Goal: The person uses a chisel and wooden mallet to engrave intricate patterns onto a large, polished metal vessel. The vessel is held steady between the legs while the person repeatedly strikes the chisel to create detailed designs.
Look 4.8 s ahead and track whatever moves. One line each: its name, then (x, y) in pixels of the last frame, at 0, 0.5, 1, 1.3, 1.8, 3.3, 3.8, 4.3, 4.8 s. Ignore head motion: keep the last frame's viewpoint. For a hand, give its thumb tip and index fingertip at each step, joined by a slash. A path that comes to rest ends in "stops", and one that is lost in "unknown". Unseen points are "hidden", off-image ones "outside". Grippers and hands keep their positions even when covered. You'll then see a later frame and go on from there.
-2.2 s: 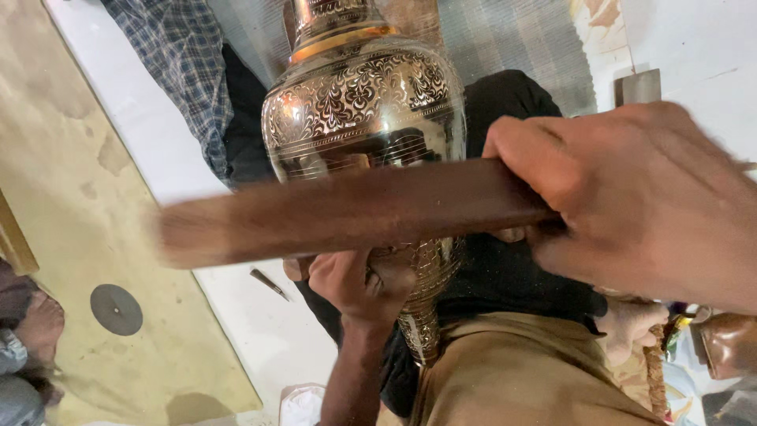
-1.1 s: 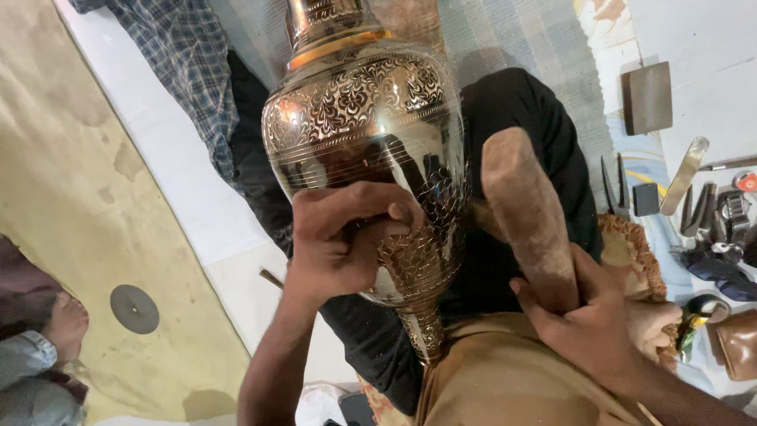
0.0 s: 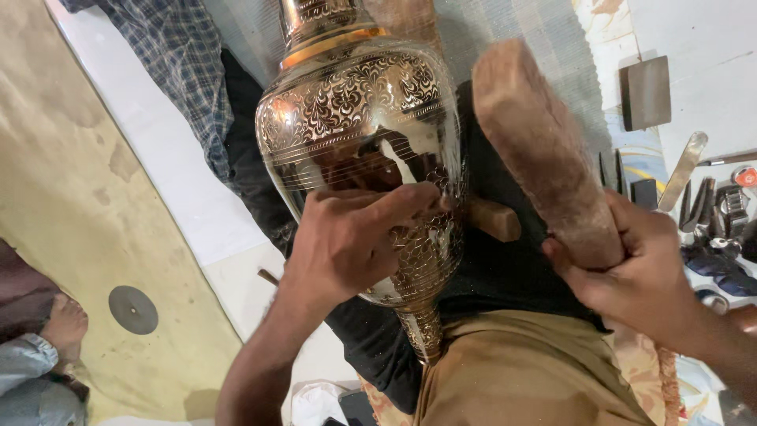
wooden mallet stick: (549, 160) (402, 200) (299, 253) (307, 285) (394, 210) (527, 242) (476, 139) (370, 211) (296, 228)
small metal chisel: (428, 208) hidden hidden hidden hidden (443, 220) (400, 199) hidden hidden
left hand: (382, 228)/(427, 193) (369, 233)/(375, 203) (373, 247)/(354, 238) (385, 240)/(370, 229) (373, 239)/(381, 235) (407, 200)/(472, 199) (366, 230)/(390, 193) (359, 238)/(362, 228) (365, 234)/(337, 220)
right hand: (564, 262)/(573, 228) (558, 226)/(524, 163) (523, 251)/(468, 186) (507, 238)/(482, 196) (576, 235)/(545, 188) (530, 288)/(550, 282) (566, 243)/(572, 209) (554, 234)/(515, 165) (526, 228)/(471, 161)

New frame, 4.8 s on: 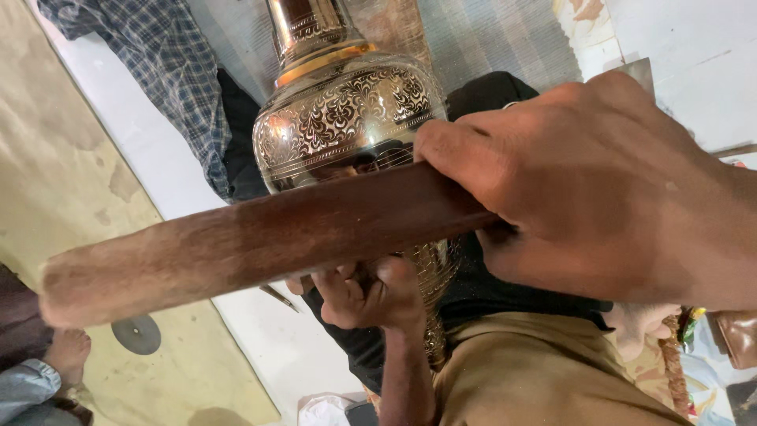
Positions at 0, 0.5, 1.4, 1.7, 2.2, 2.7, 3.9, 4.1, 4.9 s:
wooden mallet stick: (290, 239) (256, 248) (469, 155) (555, 171) (492, 121) (387, 203) (497, 185) (525, 181) (338, 175)
small metal chisel: hidden hidden (400, 193) (415, 205) (403, 195) hidden (405, 201) (383, 203) (363, 237)
left hand: (360, 242)/(331, 230) (365, 243)/(369, 256) (361, 224)/(387, 178) (362, 213)/(424, 188) (360, 228)/(391, 185) (359, 247)/(323, 215) (368, 216)/(406, 186) (348, 219)/(382, 181) (345, 228)/(360, 204)
right hand: (514, 229)/(457, 166) (517, 227)/(471, 156) (522, 241)/(529, 213) (541, 265)/(557, 241) (564, 233)/(562, 186) (547, 203)/(502, 131) (544, 263)/(562, 241) (540, 262)/(554, 235) (516, 206)/(495, 150)

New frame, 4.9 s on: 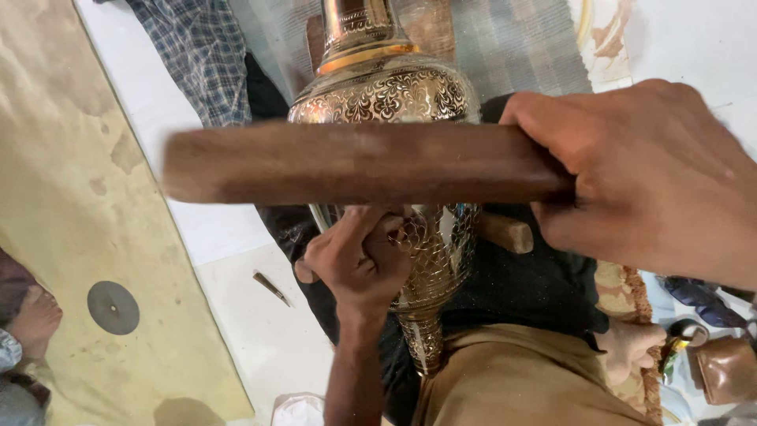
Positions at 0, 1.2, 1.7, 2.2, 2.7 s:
wooden mallet stick: (373, 163) (444, 193) (502, 181) (517, 216) (541, 205)
small metal chisel: (388, 227) hidden (454, 211) (465, 230) (465, 213)
left hand: (370, 217)/(390, 194) (395, 226)/(407, 204) (413, 219)/(460, 192) (425, 214)/(482, 216) (422, 208)/(484, 198)
right hand: (543, 211)/(528, 157) (581, 257)/(549, 179) (549, 270)/(562, 202) (520, 301)/(554, 247) (513, 292)/(550, 235)

